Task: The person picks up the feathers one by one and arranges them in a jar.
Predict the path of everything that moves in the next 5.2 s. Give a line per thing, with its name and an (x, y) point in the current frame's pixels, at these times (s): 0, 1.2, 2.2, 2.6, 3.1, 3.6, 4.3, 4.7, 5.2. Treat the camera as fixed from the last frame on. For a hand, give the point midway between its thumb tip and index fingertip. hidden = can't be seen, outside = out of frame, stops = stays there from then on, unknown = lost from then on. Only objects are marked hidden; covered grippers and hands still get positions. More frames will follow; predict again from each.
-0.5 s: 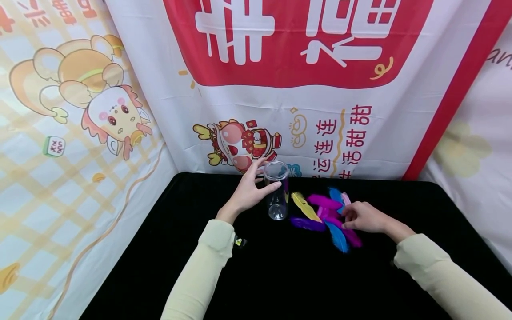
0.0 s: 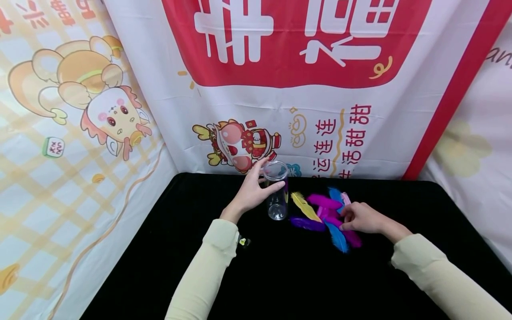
magenta feather: (348, 233) (350, 235) (350, 233) (350, 232) (350, 232) (349, 229) (349, 225) (349, 222) (348, 217)
right hand: (334, 222) (336, 224) (337, 225) (338, 225) (339, 224) (341, 221) (341, 216) (341, 215) (340, 210)

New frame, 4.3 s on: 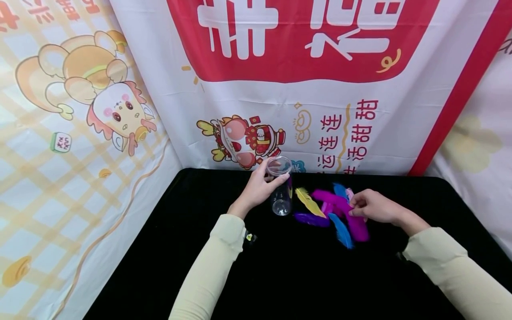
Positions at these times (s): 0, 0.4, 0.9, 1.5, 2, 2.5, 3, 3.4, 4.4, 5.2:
magenta feather: (354, 222) (354, 219) (353, 214) (351, 206) (351, 202) (350, 197) (347, 190) (346, 184) (341, 174) (338, 170)
right hand: (346, 213) (346, 211) (344, 206) (343, 198) (344, 195) (343, 189) (342, 183) (340, 178) (338, 167) (335, 164)

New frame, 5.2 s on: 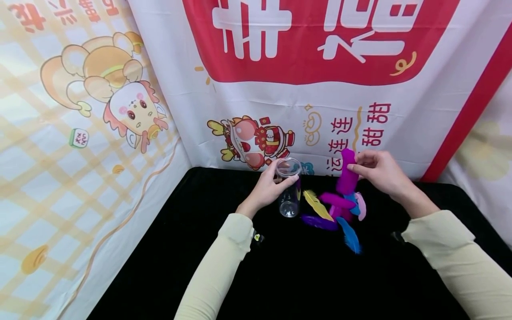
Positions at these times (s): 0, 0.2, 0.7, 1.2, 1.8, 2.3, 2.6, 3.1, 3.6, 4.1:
magenta feather: (349, 172) (348, 169) (345, 165) (341, 161) (337, 157) (334, 155) (332, 153) (329, 151) (325, 149) (321, 150)
right hand: (345, 166) (345, 164) (343, 159) (339, 155) (336, 151) (333, 149) (331, 147) (328, 146) (325, 145) (321, 145)

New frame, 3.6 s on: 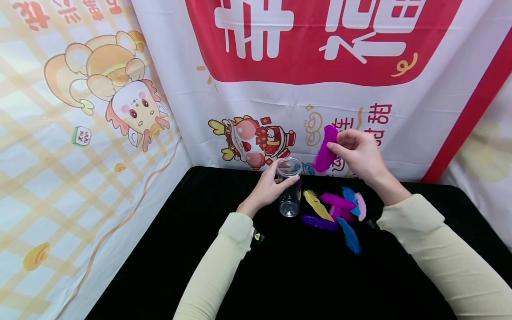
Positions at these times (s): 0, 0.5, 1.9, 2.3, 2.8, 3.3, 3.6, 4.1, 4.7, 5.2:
magenta feather: (326, 149) (322, 150) (311, 150) (309, 153) (305, 156) (301, 159) (300, 159) (298, 160) (294, 163) (292, 167)
right hand: (326, 145) (322, 145) (311, 144) (309, 148) (305, 152) (301, 158) (299, 158) (296, 158) (293, 161) (292, 163)

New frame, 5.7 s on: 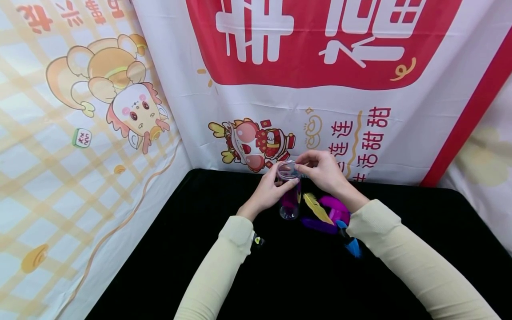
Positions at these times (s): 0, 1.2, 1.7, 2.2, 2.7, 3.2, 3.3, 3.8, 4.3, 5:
right hand: (291, 165) (301, 168) (308, 175) (312, 179) (317, 185) (321, 189) (322, 190) (327, 195) (329, 201) (332, 210)

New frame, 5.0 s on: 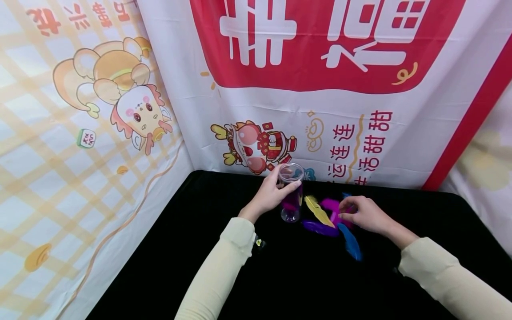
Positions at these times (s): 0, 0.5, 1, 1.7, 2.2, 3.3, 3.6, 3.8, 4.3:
right hand: (334, 212) (335, 220) (339, 225) (343, 231) (343, 233) (341, 239) (341, 236) (342, 233) (343, 231)

